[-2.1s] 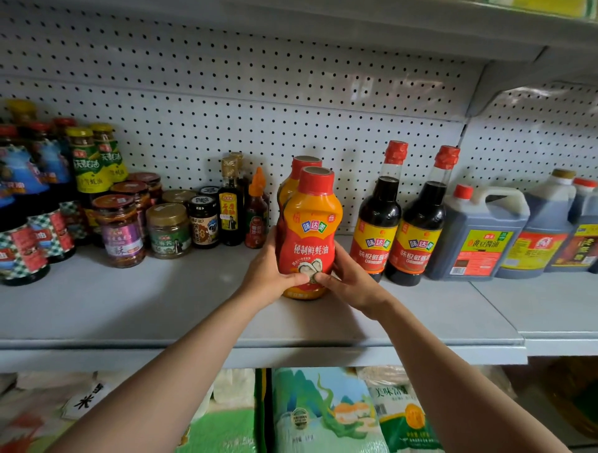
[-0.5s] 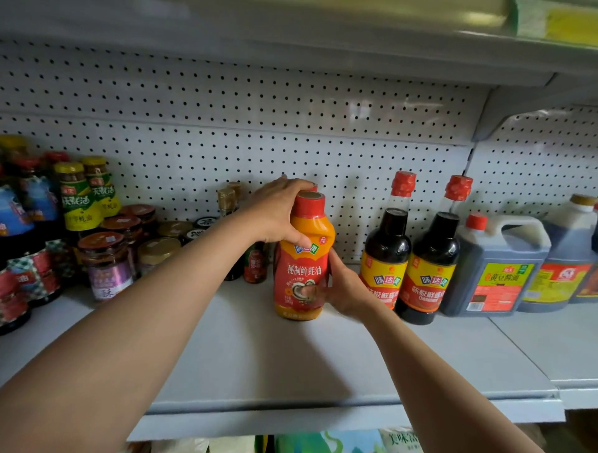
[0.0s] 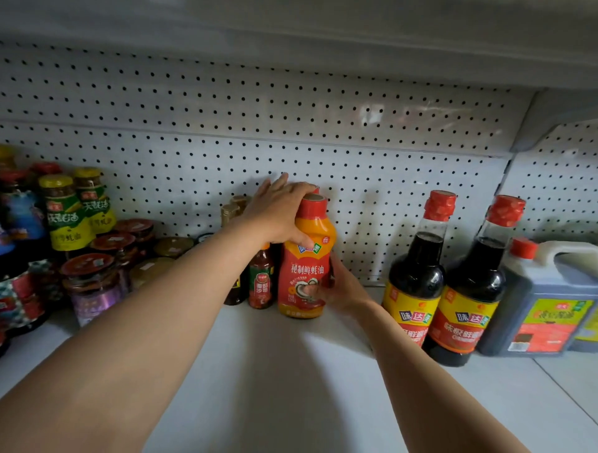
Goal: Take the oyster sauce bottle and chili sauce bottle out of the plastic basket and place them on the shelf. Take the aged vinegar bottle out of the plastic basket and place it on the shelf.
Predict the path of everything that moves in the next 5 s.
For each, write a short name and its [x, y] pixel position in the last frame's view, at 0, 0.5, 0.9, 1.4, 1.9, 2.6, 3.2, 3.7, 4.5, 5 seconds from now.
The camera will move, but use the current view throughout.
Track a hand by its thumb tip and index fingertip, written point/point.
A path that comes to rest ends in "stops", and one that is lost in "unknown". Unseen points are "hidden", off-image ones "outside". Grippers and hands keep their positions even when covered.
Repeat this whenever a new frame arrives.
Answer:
orange oyster sauce squeeze bottle: [311, 192] [311, 192] [311, 192] [294, 217] stops
left hand: [314, 247]/[313, 184] [315, 247]/[313, 185] [314, 247]/[312, 184] [297, 265]/[262, 191] [138, 418]/[115, 351] outside outside outside outside outside
right hand: [300, 290]/[313, 255] [300, 289]/[311, 253] [300, 289]/[313, 253] [299, 297]/[327, 274] [198, 421]/[236, 351] outside outside outside outside outside

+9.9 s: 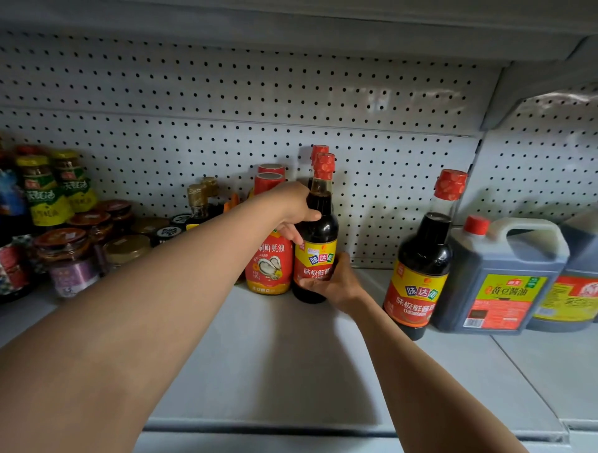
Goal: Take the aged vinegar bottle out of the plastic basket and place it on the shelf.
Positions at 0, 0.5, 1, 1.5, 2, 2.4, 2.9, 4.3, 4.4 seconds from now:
left hand: [316, 211]/[309, 198] [312, 205]/[299, 184] [90, 409]/[77, 345] outside outside outside outside outside outside
right hand: [301, 285]/[327, 259] [298, 292]/[323, 259] [186, 397]/[225, 322] outside outside outside outside outside outside

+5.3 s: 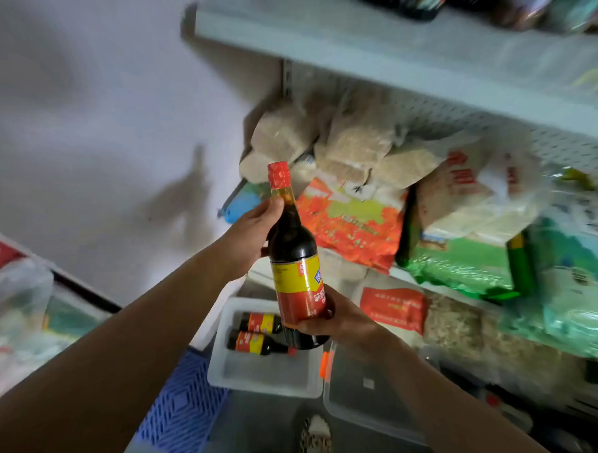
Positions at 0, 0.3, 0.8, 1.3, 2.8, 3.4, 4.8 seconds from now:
dark sauce bottle with red cap and yellow-red label: [295, 266] [481, 212] hidden outside outside outside hidden
left hand: [285, 199]/[294, 205] [457, 120]/[449, 112] unknown
right hand: [297, 332]/[296, 295] [421, 298]/[407, 248] outside outside outside outside [428, 397]/[433, 308]

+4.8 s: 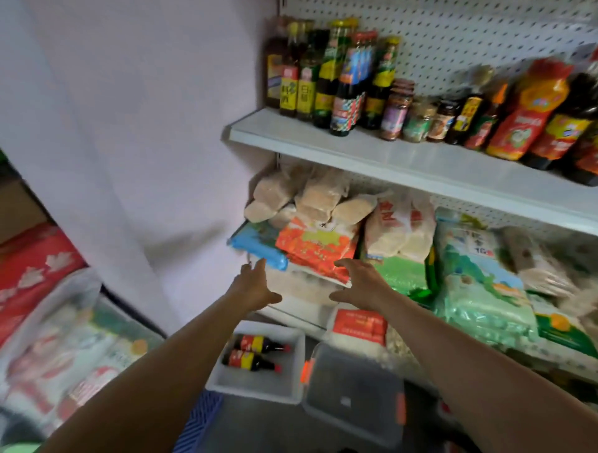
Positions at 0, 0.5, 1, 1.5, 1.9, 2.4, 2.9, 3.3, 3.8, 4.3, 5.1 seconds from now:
dark sauce bottle with red cap and yellow-red label: [249, 361] [249, 361] [249, 361] [249, 361] [249, 365] [250, 362] [249, 366] [258, 354] [279, 326] [324, 249] [554, 140]
left hand: [282, 297]/[263, 259] [256, 299]/[240, 280] [254, 320]/[247, 312] [253, 357]/[249, 350] [255, 363]/[249, 361] [264, 361]/[255, 360] [269, 368]/[261, 365] [269, 346]/[268, 348] [284, 305]/[286, 314] [340, 221]/[337, 228] [597, 102]/[573, 97]
right hand: [329, 297]/[336, 262] [298, 306]/[305, 290] [281, 327]/[288, 326] [276, 364]/[276, 372] [273, 360]/[274, 365] [274, 357]/[278, 359] [277, 364]/[280, 362] [262, 369]/[271, 367] [273, 354]/[278, 344] [307, 284]/[318, 270] [530, 177]/[538, 164]

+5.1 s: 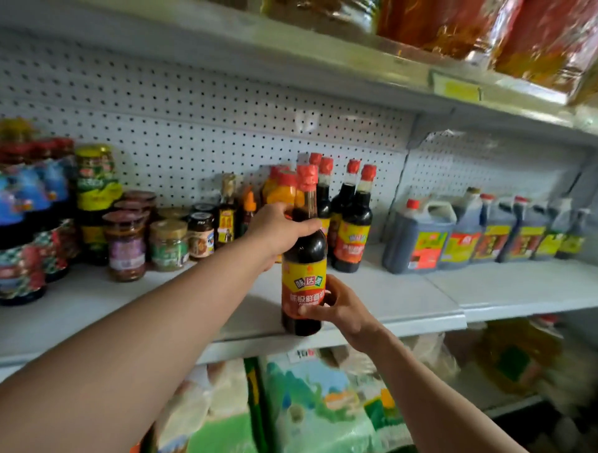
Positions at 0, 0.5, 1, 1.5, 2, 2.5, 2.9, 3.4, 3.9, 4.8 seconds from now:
dark sauce bottle with red cap and yellow-red label: [305, 262] [328, 233] [328, 234] [328, 234] hidden hidden hidden hidden hidden hidden
left hand: [323, 221]/[304, 212] [345, 207]/[327, 197] [327, 225]/[299, 205] [141, 388]/[137, 357] outside outside outside outside outside outside
right hand: [299, 312]/[305, 282] [324, 269]/[329, 252] [334, 272]/[342, 261] [200, 362]/[218, 340] outside outside outside outside outside outside

